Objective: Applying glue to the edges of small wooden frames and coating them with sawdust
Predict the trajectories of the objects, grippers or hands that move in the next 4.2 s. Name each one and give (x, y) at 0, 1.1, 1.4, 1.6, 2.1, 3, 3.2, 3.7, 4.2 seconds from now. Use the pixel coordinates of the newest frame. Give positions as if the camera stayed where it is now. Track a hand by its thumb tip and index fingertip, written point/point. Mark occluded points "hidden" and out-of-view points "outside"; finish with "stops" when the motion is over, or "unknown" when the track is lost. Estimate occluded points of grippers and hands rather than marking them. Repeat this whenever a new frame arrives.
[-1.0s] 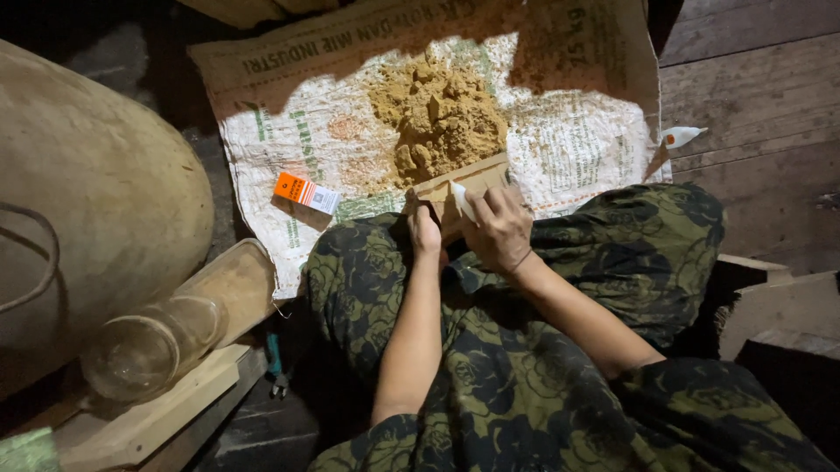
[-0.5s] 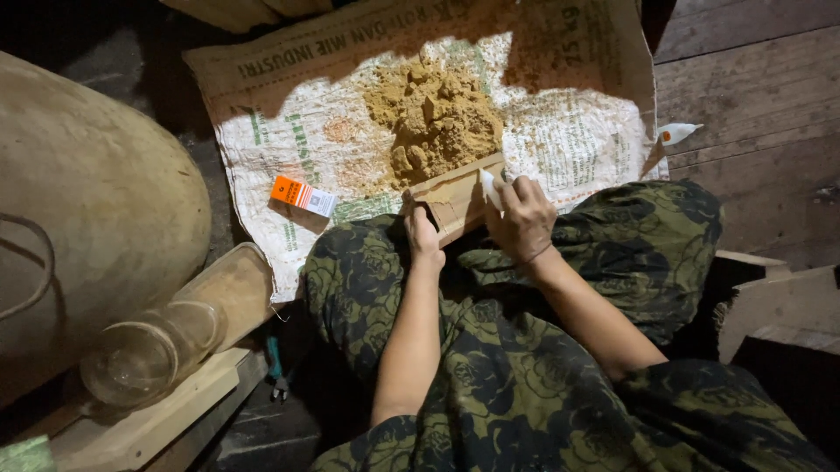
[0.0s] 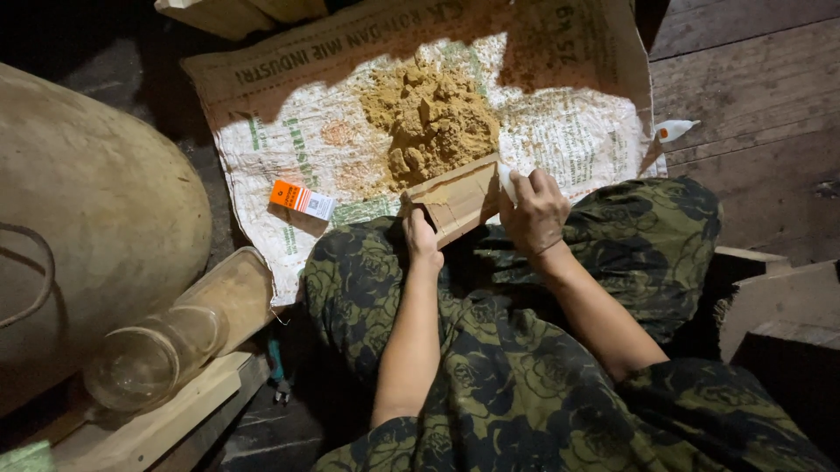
small wooden frame: (457, 199) (427, 196) (366, 201) (371, 210) (381, 198) (442, 209) (439, 196) (454, 201) (443, 200)
white glue bottle with orange label: (508, 184) (589, 121) stops
left hand: (417, 209)/(419, 201) (429, 223)/(411, 215) (377, 222)/(355, 216) (380, 228)/(350, 218) (389, 219)/(363, 210) (437, 239)/(415, 227) (460, 237)/(439, 230) (459, 247)/(445, 234) (427, 235)/(411, 226)
right hand: (510, 185)/(511, 177) (538, 166)/(557, 153) (467, 222)/(471, 192) (457, 224)/(490, 169) (458, 223)/(490, 169) (502, 158)/(505, 155) (521, 158)/(525, 155) (534, 156)/(537, 154) (517, 194)/(518, 187)

